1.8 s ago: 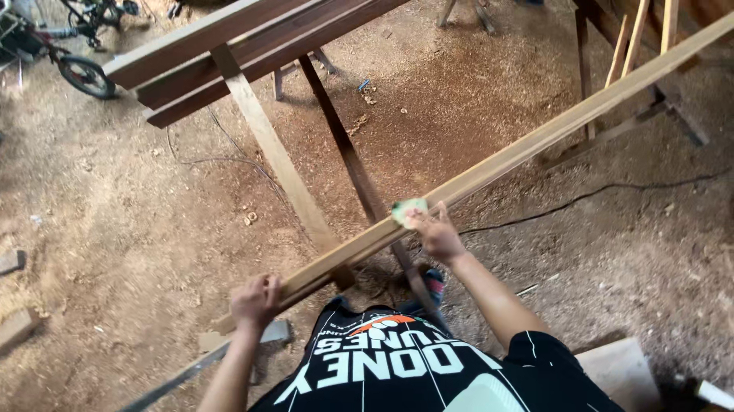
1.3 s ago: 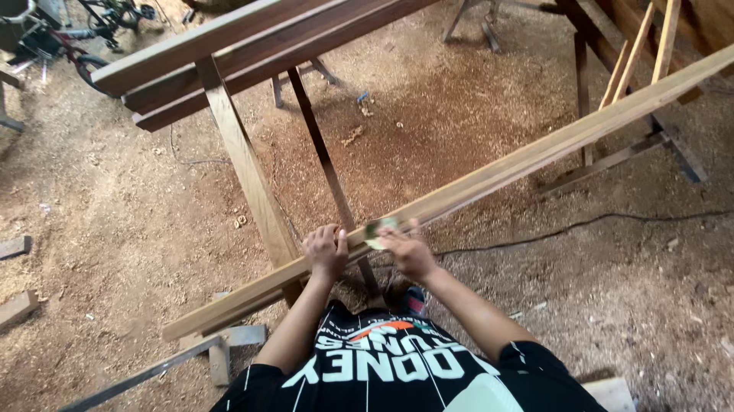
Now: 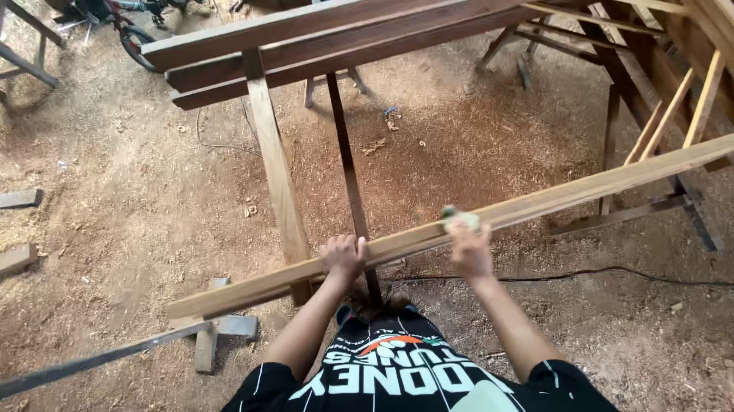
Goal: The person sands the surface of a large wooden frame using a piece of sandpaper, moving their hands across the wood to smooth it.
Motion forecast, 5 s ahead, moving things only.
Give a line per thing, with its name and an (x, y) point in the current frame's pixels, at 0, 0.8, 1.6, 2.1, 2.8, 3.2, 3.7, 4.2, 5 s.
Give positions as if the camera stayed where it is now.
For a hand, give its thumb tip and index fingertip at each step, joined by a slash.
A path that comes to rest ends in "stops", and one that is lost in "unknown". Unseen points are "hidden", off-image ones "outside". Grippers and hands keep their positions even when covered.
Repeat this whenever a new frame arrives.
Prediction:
green and cream sandpaper piece: (460, 221) (454, 214) (461, 194) (504, 182) (505, 181) (529, 185) (510, 188) (501, 185) (564, 173)
left hand: (360, 237)/(352, 243) (359, 234)/(352, 240) (408, 193)/(404, 199) (405, 200)/(401, 207) (412, 204)/(410, 210) (431, 198)/(412, 212) (435, 207)/(409, 220) (468, 178)/(452, 175) (484, 186)/(468, 191)
right hand: (452, 227)/(447, 226) (452, 224)/(444, 220) (468, 208)/(458, 205) (507, 194)/(495, 188) (509, 195)/(496, 189) (532, 200)/(522, 196) (514, 200)/(503, 200) (506, 200)/(498, 195) (562, 187)/(563, 180)

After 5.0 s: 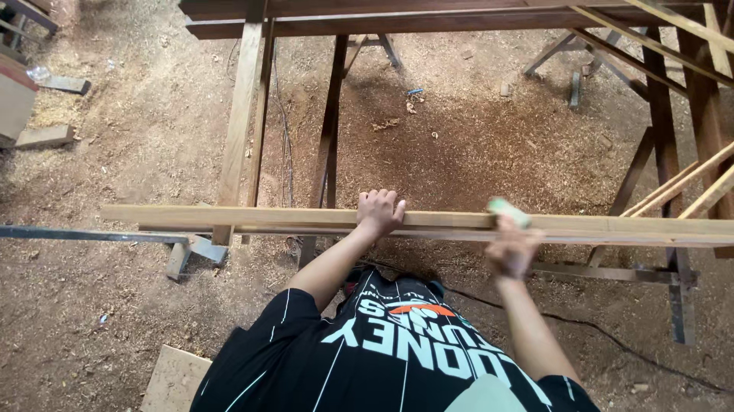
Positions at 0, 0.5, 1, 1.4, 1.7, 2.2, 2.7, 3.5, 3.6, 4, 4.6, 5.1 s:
green and cream sandpaper piece: (508, 213) (476, 216) (476, 223) (544, 222) (514, 230) (502, 230) (488, 228) (527, 220) (541, 219) (491, 220) (470, 214) (464, 220)
left hand: (402, 203)/(391, 203) (391, 200)/(383, 209) (388, 204)/(387, 203) (385, 204)/(381, 203) (387, 203)/(382, 203) (384, 200)/(379, 204) (385, 201)/(380, 205) (387, 199)/(383, 203) (385, 198)/(381, 202) (381, 196)/(378, 201) (379, 199)/(375, 209) (372, 197)/(369, 198)
right hand: (499, 228)/(506, 220) (475, 226)/(471, 224) (477, 237)/(472, 235) (537, 223)/(527, 217) (516, 238)/(505, 234) (499, 248)/(493, 239) (491, 243)/(493, 244) (522, 229)/(513, 225) (526, 228)/(523, 223) (479, 231)/(472, 222) (464, 223)/(456, 220) (454, 232)/(453, 227)

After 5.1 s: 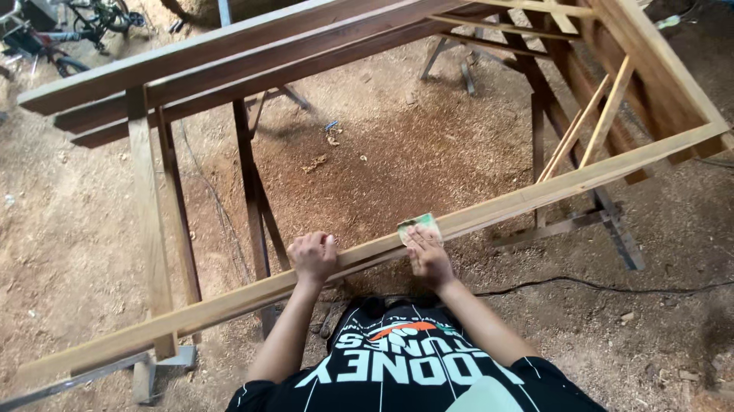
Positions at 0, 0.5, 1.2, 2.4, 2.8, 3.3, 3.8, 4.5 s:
green and cream sandpaper piece: (419, 229) (456, 211) (486, 201) (559, 184) (539, 189) (552, 176) (559, 179) (547, 188)
left hand: (327, 238)/(326, 240) (424, 214)/(414, 200) (440, 210)/(425, 213) (457, 214)/(430, 223) (450, 213)/(423, 213) (449, 213)/(422, 214) (451, 224)/(425, 227) (441, 232)/(416, 224)
right hand: (414, 243)/(411, 239) (455, 223)/(450, 225) (489, 214)/(478, 210) (558, 192)/(550, 186) (538, 202)/(530, 200) (546, 183)/(536, 188) (555, 184)/(545, 194) (545, 201)/(534, 197)

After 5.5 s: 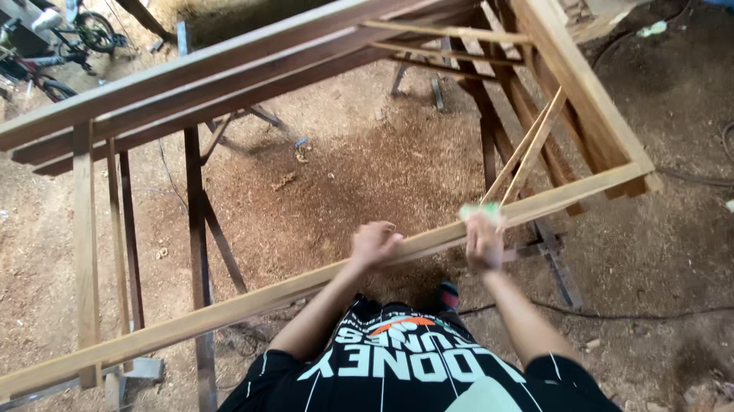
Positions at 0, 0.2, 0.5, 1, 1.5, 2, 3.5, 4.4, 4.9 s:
green and cream sandpaper piece: (481, 214) (493, 217) (498, 207) (521, 197) (550, 194) (584, 188) (524, 211) (550, 192) (565, 196)
left hand: (400, 236)/(395, 229) (425, 239)/(417, 229) (431, 242)/(419, 233) (435, 238)/(420, 233) (464, 229)/(449, 229) (466, 227)/(450, 225) (452, 235)/(432, 242) (448, 235)/(433, 236) (462, 238)/(449, 221)
right hand: (471, 219)/(465, 225) (487, 233)/(479, 224) (489, 218)/(488, 228) (510, 205)/(506, 204) (542, 201)/(536, 200) (572, 189)/(569, 185) (512, 222)/(505, 211) (540, 194)/(536, 190) (553, 196)/(549, 190)

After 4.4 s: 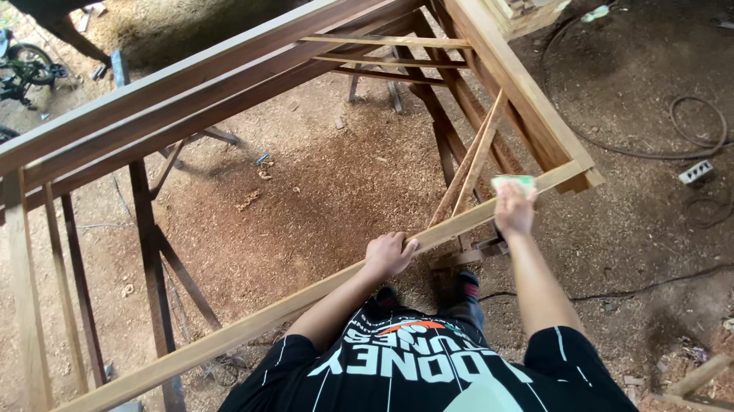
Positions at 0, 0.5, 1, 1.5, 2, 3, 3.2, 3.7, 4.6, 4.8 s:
green and cream sandpaper piece: (514, 187) (528, 190) (542, 192) (546, 195) (558, 191) (574, 191) (581, 175) (543, 172) (552, 180) (560, 171)
left hand: (416, 242)/(403, 243) (431, 244)/(417, 227) (477, 234)/(466, 215) (477, 235)/(465, 218) (479, 239)/(463, 217) (488, 242)/(463, 220) (480, 239)/(458, 219) (455, 236)/(435, 221) (458, 236)/(436, 221) (458, 220)/(438, 214)
right hand: (504, 190)/(501, 186) (516, 192)/(512, 184) (532, 200)/(523, 190) (540, 205)/(529, 202) (550, 202)/(541, 202) (567, 206)/(556, 194) (566, 180)/(558, 168) (528, 183)/(525, 171) (543, 191)/(532, 185) (548, 176)/(542, 174)

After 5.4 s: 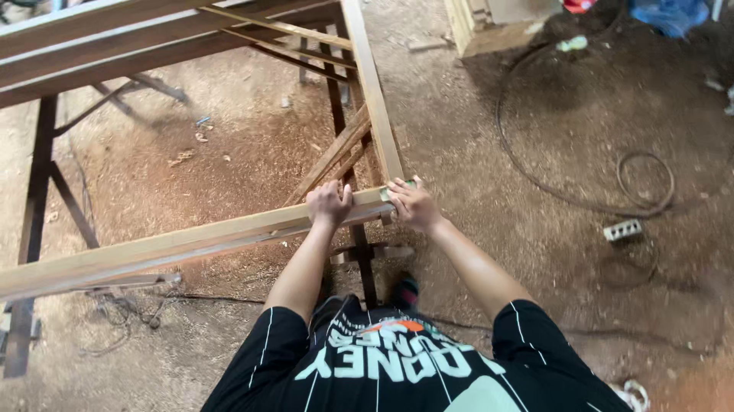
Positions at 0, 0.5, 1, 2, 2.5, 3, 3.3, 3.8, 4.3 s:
green and cream sandpaper piece: (400, 190) (396, 185) (395, 158) (378, 165) (385, 145) (380, 141) (390, 175) (380, 161) (387, 131)
left hand: (348, 186)/(338, 192) (348, 186)/(341, 190) (323, 176)/(330, 182) (325, 193)/(326, 200) (329, 179)/(326, 184) (326, 180)/(324, 186) (331, 182)/(332, 190) (341, 175)/(339, 179) (428, 149)/(397, 148)
right hand: (392, 197)/(388, 196) (394, 202)/(387, 189) (389, 173)/(385, 163) (378, 182)/(373, 182) (387, 161)/(378, 157) (383, 154)/(374, 150) (401, 190)/(391, 188) (382, 171)/(370, 173) (390, 143)/(383, 147)

